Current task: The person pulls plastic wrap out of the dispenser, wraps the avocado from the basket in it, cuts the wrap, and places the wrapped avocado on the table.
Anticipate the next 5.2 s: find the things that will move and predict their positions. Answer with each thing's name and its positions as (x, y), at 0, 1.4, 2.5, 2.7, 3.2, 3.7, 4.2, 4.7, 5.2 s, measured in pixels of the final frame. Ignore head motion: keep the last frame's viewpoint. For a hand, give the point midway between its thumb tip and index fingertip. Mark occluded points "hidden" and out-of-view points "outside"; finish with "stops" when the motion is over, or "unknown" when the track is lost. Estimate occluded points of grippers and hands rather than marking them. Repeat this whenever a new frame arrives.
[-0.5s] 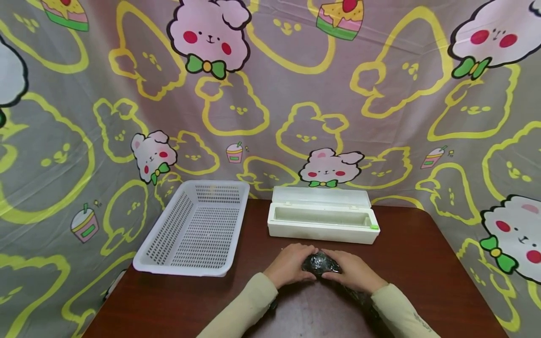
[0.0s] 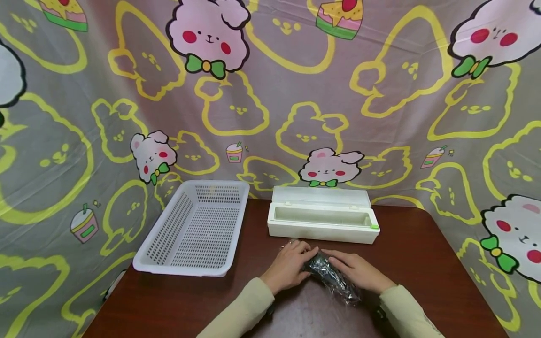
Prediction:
left hand: (315, 261) (309, 271) (311, 273) (314, 271) (316, 267) (315, 263) (316, 261) (311, 261) (316, 267)
right hand: (325, 256) (320, 270) (320, 265) (319, 265) (317, 263) (316, 260) stops

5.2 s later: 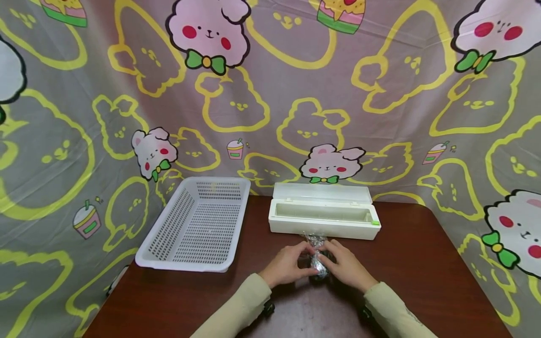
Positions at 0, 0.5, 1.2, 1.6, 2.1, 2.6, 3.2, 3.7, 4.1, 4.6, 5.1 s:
right hand: (316, 255) (317, 254) (317, 255) (318, 253) (319, 253) (319, 254) (320, 255) (321, 254) (321, 249) (329, 245) (341, 241)

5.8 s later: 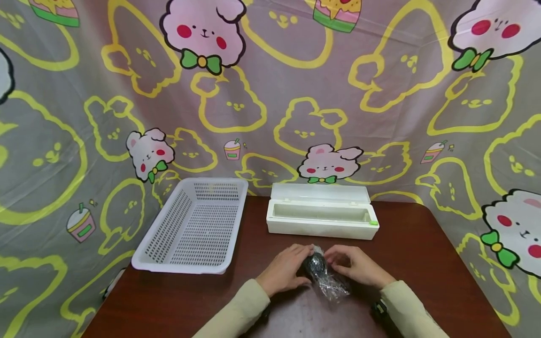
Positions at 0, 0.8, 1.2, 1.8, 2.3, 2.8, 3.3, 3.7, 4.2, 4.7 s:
right hand: (328, 264) (321, 265) (317, 264) (316, 259) (318, 264) (316, 259) (314, 262) (313, 259) stops

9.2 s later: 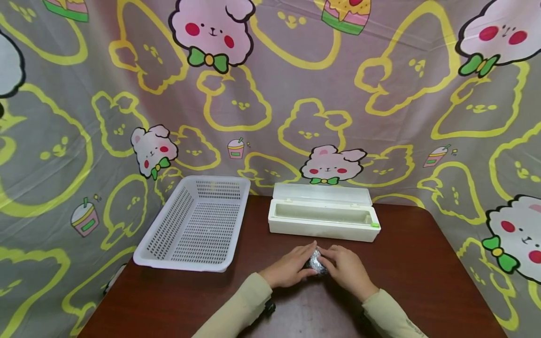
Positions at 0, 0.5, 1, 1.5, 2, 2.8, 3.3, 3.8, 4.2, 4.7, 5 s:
left hand: (316, 256) (316, 257) (319, 258) (318, 260) (318, 259) (314, 253) (316, 255) (316, 255) (314, 249) (301, 220) (296, 207)

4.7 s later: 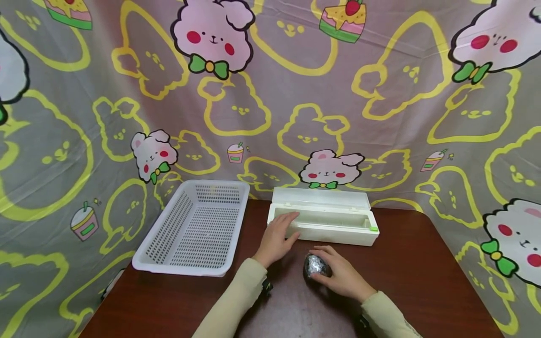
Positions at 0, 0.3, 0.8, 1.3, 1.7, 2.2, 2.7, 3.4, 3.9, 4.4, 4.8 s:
dark avocado in plastic wrap: (317, 268) (317, 267) (316, 268) (316, 268) (316, 269) (315, 269) (317, 269) (345, 241) (376, 215) (390, 211) (397, 215)
left hand: (300, 223) (295, 211) stops
right hand: (309, 264) (309, 264) (308, 265) (307, 264) (307, 266) (307, 267) (308, 267) (337, 240) (370, 214) (385, 208) (392, 212)

